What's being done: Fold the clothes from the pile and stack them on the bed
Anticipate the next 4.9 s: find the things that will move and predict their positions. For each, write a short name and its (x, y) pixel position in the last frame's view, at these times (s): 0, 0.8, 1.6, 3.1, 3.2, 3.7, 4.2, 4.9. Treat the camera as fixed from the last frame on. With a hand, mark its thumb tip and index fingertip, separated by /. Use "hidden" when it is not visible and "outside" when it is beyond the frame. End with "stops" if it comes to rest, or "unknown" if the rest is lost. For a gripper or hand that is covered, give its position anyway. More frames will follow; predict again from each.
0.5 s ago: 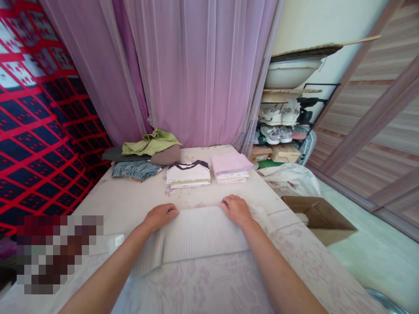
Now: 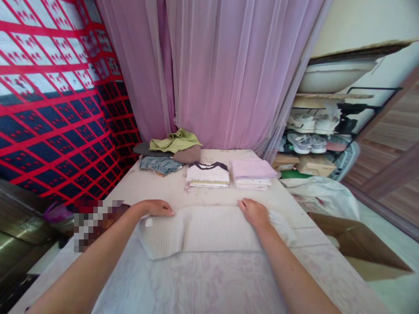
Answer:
white ribbed pants: (208, 229) (199, 227) (213, 225) (211, 217) (212, 218) (205, 218) (203, 219) (206, 222)
left hand: (175, 216)/(169, 219) (151, 213)/(148, 212) (183, 204)/(179, 205) (216, 218)/(213, 202) (215, 218)/(213, 202) (178, 227)/(180, 215) (140, 217)/(135, 210) (140, 215)/(136, 211)
right hand: (239, 202)/(242, 207) (240, 202)/(243, 208) (268, 203)/(272, 200) (228, 213)/(226, 201) (223, 217)/(221, 206) (232, 221)/(230, 213) (235, 224)/(233, 217) (236, 225)/(234, 218)

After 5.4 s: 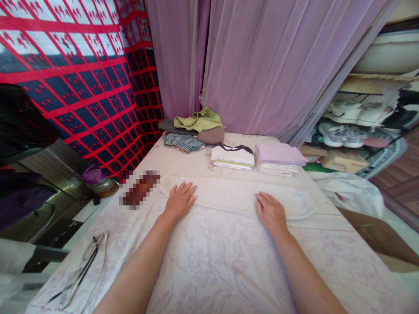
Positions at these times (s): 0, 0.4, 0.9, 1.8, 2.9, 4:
white ribbed pants: (228, 196) (230, 196) (227, 195) (228, 195) (232, 192) (235, 191)
left hand: (194, 196)/(197, 188) (196, 196)/(196, 186) (197, 197)/(197, 186) (199, 199)/(196, 186) (258, 225)/(258, 207) (278, 213)/(275, 214)
right hand: (258, 200)/(255, 195) (219, 185)/(215, 179) (208, 179)/(207, 176) (209, 192)/(209, 182) (285, 185)/(283, 185) (301, 193)/(305, 187)

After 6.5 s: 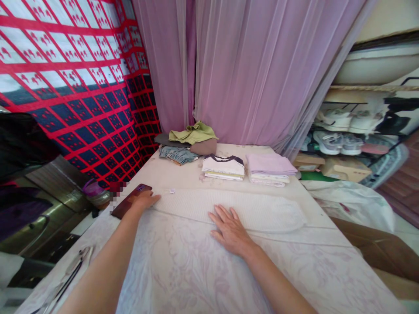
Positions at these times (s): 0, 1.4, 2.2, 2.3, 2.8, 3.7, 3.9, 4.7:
white ribbed pants: (221, 206) (237, 207) (229, 205) (229, 207) (229, 207) (231, 208) (230, 208) (234, 209)
left hand: (159, 195)/(155, 194) (206, 204)/(206, 193) (191, 214)/(199, 200) (190, 215)/(200, 202) (195, 199)/(197, 194) (202, 196)/(203, 189) (206, 206)/(210, 196) (223, 218)/(222, 201)
right hand: (212, 233)/(208, 214) (238, 210)/(242, 197) (226, 198)/(232, 183) (230, 204)/(235, 188) (231, 211)/(233, 194) (231, 212)/(234, 197) (231, 212)/(235, 197) (236, 213)/(237, 197)

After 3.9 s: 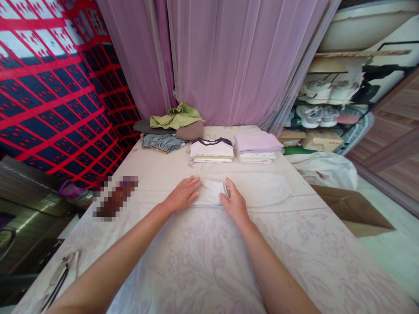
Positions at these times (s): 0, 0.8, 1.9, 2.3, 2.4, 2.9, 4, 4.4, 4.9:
white ribbed pants: (221, 190) (225, 191) (235, 189) (236, 189) (236, 188) (229, 188) (204, 189) (203, 189) (207, 190)
left hand: (197, 192)/(200, 181) (215, 201)/(213, 185) (214, 196)/(215, 185) (221, 201)/(221, 187) (222, 201)/(222, 188) (223, 199)/(222, 187) (189, 184)/(189, 178) (187, 183)/(183, 176) (206, 193)/(207, 182)
right hand: (222, 194)/(225, 179) (227, 194)/(227, 179) (280, 194)/(291, 188) (276, 189)/(281, 197) (276, 188)/(280, 194) (258, 174)/(274, 165) (213, 187)/(210, 179) (208, 190)/(209, 180) (213, 186)/(210, 179)

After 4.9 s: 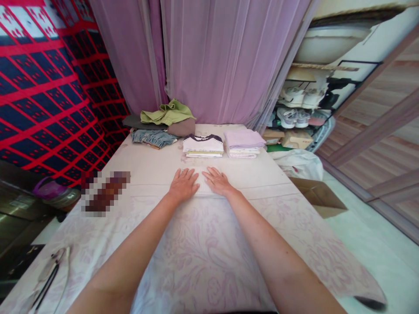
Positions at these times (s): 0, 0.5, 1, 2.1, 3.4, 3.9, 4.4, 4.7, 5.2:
left hand: (199, 185)/(199, 176) (185, 176)/(182, 167) (186, 181)/(174, 168) (216, 186)/(214, 175) unknown
right hand: (205, 179)/(202, 173) (221, 174)/(221, 176) (226, 177)/(225, 176) (234, 192)/(231, 184) (209, 162)/(211, 165) (215, 173)/(211, 167) (204, 181)/(204, 173) (227, 175)/(222, 173) (241, 174)/(235, 175)

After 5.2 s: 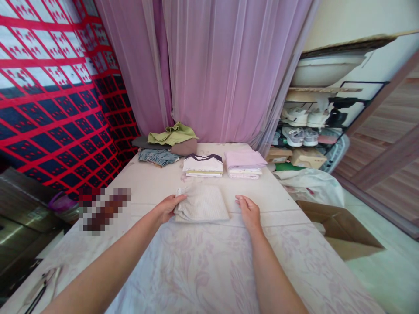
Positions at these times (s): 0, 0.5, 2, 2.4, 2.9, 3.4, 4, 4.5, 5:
white ribbed pants: (202, 205) (206, 186) hidden (243, 152) stops
left hand: (190, 195)/(188, 199) (209, 171)/(204, 171) unknown
right hand: (240, 197)/(235, 197) (254, 194)/(247, 195) (251, 194)/(244, 194) (251, 193)/(244, 194) (250, 193)/(244, 194) (249, 194)/(243, 196) (249, 194)/(243, 195) (249, 195)/(244, 198) (242, 208)/(238, 205)

